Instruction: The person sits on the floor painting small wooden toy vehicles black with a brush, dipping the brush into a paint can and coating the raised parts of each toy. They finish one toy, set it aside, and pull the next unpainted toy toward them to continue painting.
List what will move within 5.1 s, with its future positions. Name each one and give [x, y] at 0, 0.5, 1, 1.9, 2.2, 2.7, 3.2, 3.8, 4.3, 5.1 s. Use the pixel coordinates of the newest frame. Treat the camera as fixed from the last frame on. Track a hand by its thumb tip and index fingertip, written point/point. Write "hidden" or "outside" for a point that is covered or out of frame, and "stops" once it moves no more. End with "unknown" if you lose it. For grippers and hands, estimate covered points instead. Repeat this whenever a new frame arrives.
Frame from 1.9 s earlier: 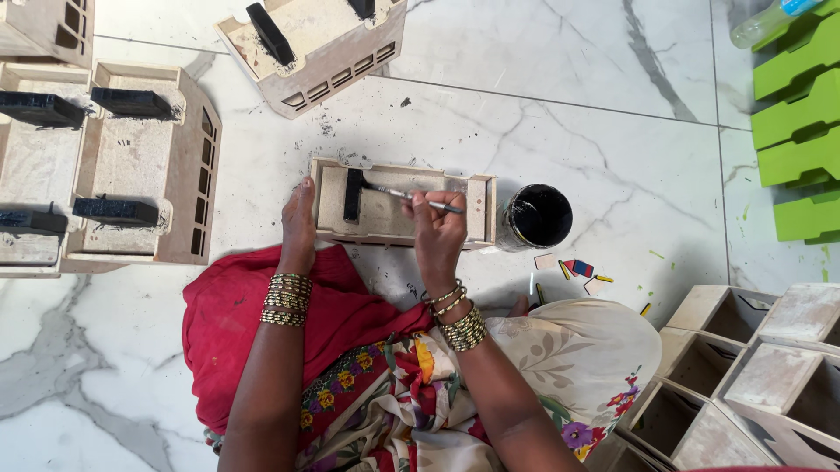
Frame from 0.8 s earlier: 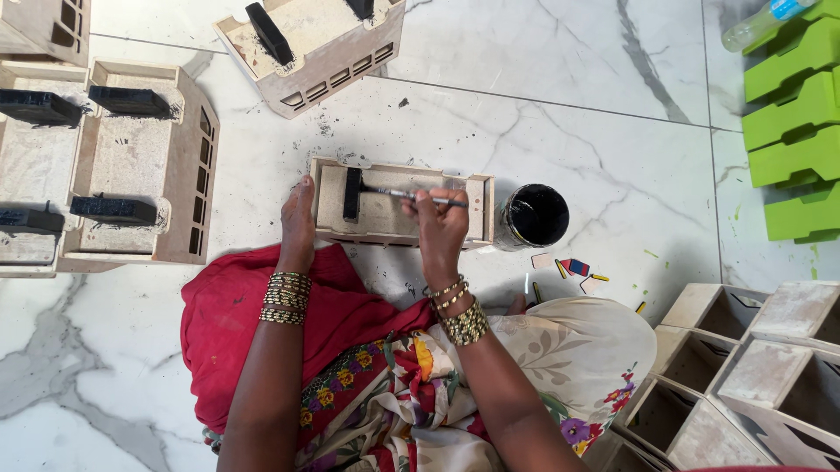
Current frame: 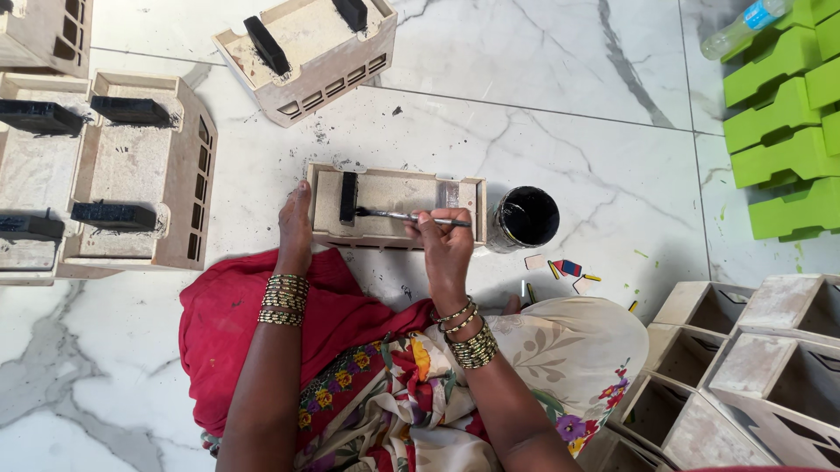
thin paintbrush: [412, 218] [408, 197] [420, 221] [400, 235] [399, 238] [410, 233] [401, 221] [411, 170] [398, 208] [421, 198]
left hand: [303, 180]/[314, 183] [302, 182]/[308, 184] [283, 200]/[300, 198] [278, 206]/[287, 203] [284, 202]/[289, 197] [284, 203]/[297, 198] [303, 193]/[322, 186] [316, 185]/[326, 179] [319, 196]/[321, 170] [306, 197]/[317, 188]
right hand: [423, 215]/[432, 213] [417, 198]/[427, 197] [431, 227]/[440, 227] [407, 238]/[417, 235] [403, 239]/[415, 238] [419, 237]/[428, 236] [406, 229]/[415, 228] [418, 169]/[427, 171] [402, 212]/[410, 214] [432, 206]/[441, 205]

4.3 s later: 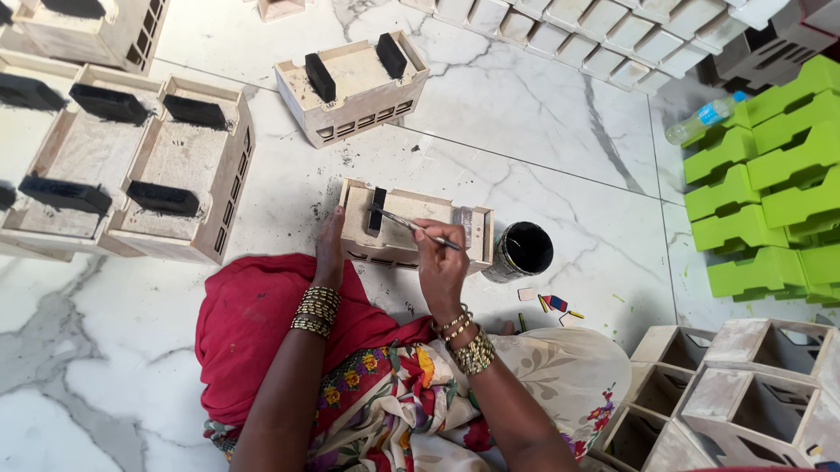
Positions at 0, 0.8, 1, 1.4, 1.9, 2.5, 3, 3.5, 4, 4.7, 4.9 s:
thin paintbrush: [417, 229] [436, 225] [420, 227] [428, 230] [428, 231] [423, 250] [491, 239] [584, 237] [535, 252] [539, 248] [554, 257]
left hand: [342, 214]/[343, 193] [327, 214]/[334, 210] [322, 221]/[325, 212] [320, 231]/[321, 210] [321, 231]/[322, 210] [320, 214]/[328, 212] [324, 205]/[325, 201] [330, 205]/[330, 211] [315, 216]/[324, 219] [312, 219]/[316, 215] [318, 216]/[324, 218]
right hand: [421, 234]/[427, 236] [444, 233]/[452, 233] [427, 232]/[432, 233] [434, 235]/[439, 236] [436, 235]/[441, 238] [431, 254]/[437, 255] [511, 246]/[517, 246] [600, 241]/[610, 242] [539, 255]/[541, 255] [552, 251]/[560, 250] [571, 263]/[573, 261]

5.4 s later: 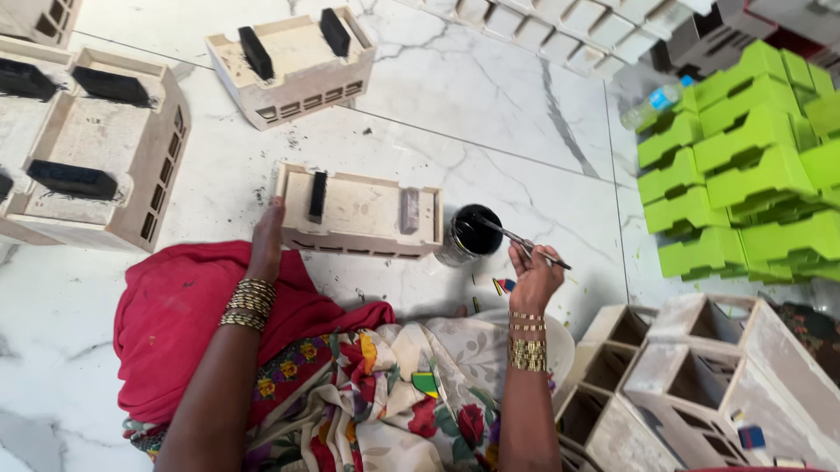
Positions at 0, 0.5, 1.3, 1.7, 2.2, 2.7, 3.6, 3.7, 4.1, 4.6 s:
thin paintbrush: [520, 241] [456, 209] [452, 227] [451, 204] [458, 219] [463, 215] [463, 219] [458, 219] [465, 233] [473, 231]
left hand: [276, 198]/[280, 196] [276, 196]/[287, 199] [285, 200]/[289, 199] [285, 197]/[294, 193] [284, 196]/[293, 189] [285, 196]/[302, 199] [285, 196]/[291, 193] [284, 197]/[296, 196] [284, 196]/[296, 193] [283, 191]/[289, 184]
right hand: [539, 246]/[544, 244] [460, 212]/[465, 210] [457, 231]/[461, 230] [454, 206]/[458, 206] [462, 223]/[464, 223] [466, 222]/[470, 221] [468, 225]/[471, 225] [461, 222]/[462, 224] [469, 237]/[473, 237] [477, 235]/[482, 235]

